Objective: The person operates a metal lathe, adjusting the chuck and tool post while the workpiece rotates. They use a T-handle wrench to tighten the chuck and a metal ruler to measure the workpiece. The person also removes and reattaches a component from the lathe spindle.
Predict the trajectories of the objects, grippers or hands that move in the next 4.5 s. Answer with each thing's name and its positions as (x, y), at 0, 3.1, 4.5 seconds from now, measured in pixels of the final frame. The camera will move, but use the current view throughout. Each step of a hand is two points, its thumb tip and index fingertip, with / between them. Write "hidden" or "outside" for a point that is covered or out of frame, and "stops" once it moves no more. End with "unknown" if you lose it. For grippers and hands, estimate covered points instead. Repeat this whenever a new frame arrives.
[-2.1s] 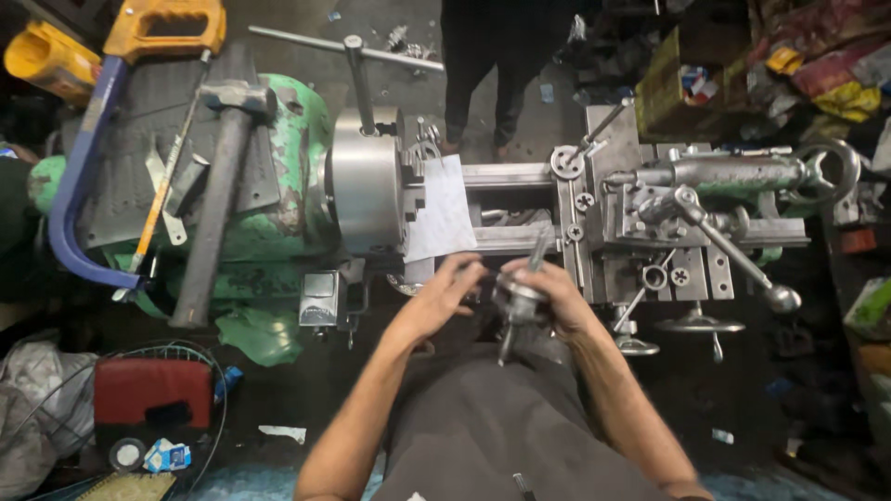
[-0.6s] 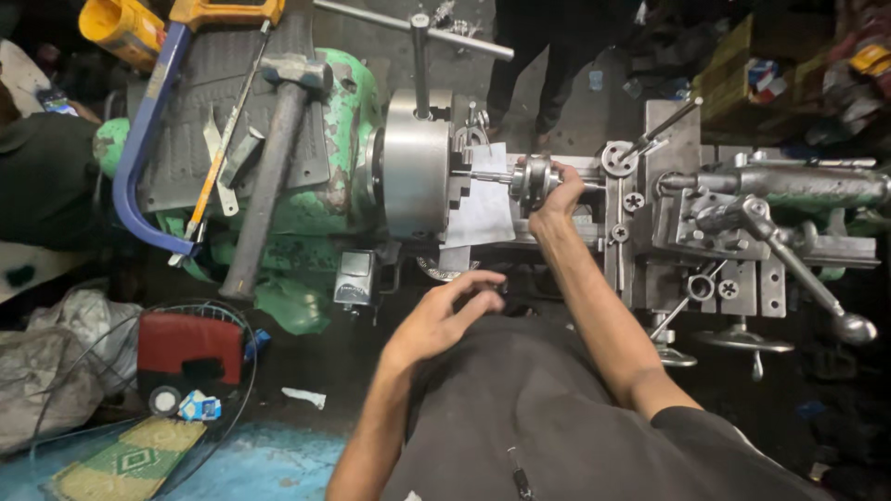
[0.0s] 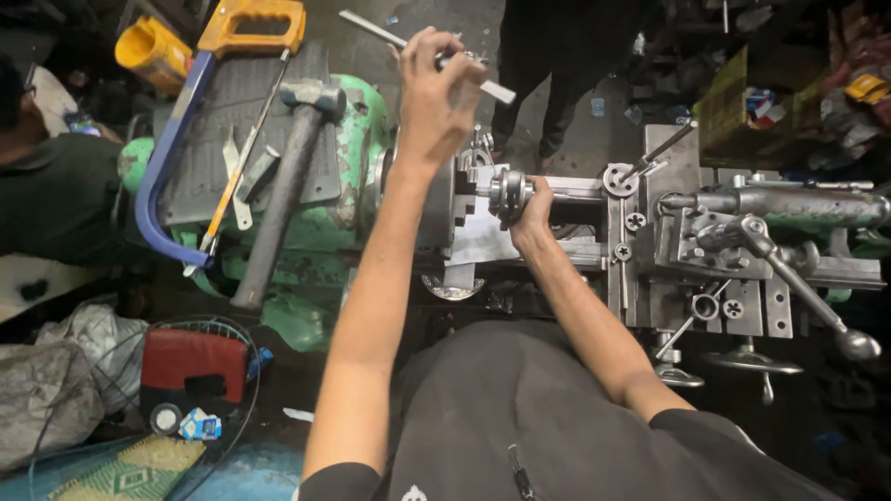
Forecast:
T-handle chuck wrench: (434, 60) hidden (423, 313)

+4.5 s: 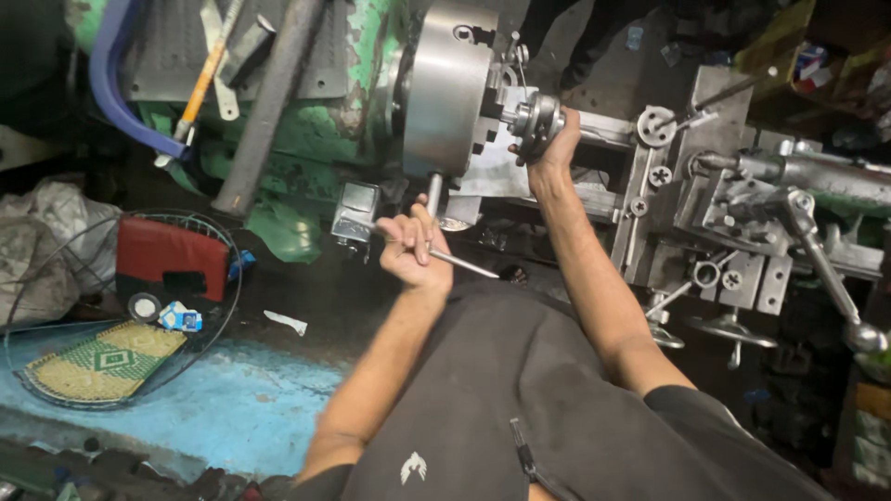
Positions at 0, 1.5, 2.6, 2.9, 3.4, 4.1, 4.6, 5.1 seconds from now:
T-handle chuck wrench: (425, 242) (424, 268) (412, 119) (410, 200) (412, 242) (386, 158) outside (416, 6)
round steel lathe chuck: (448, 92) (438, 93) (455, 76) (450, 93) (459, 116) stops
left hand: (394, 220)/(406, 244) (421, 227)/(440, 223) (458, 103)/(438, 126) (442, 192)/(438, 162) (429, 250)/(431, 243) (415, 109)/(386, 152) outside outside
right hand: (568, 98)/(533, 97) (565, 86)/(525, 89) (567, 90)/(527, 93) (568, 89)/(532, 93) (567, 85)/(530, 89) (571, 87)/(531, 89) (572, 80)/(534, 85) (576, 84)/(525, 79)

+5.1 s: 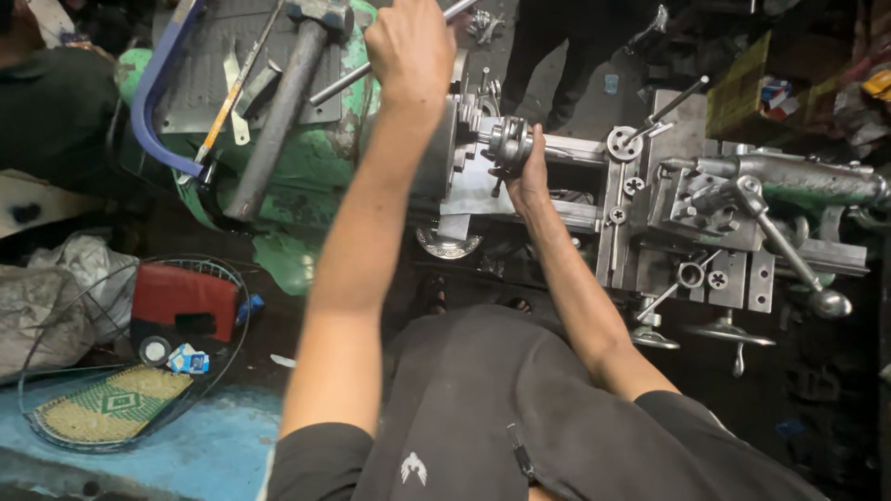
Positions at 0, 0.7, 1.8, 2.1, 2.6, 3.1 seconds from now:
T-handle chuck wrench: (400, 52) (425, 39) (397, 82) (436, 112) (417, 127) (418, 126)
left hand: (451, 19)/(425, 18) (456, 26)/outside (413, 55)/(431, 40) (455, 120)/(475, 105) (403, 79)/(398, 59) (430, 152)/(422, 110)
right hand: (542, 108)/(499, 109) (539, 110)/(501, 115) (540, 103)/(530, 98) (539, 110)/(516, 96) (538, 115)/(506, 117) (541, 106)/(501, 114)

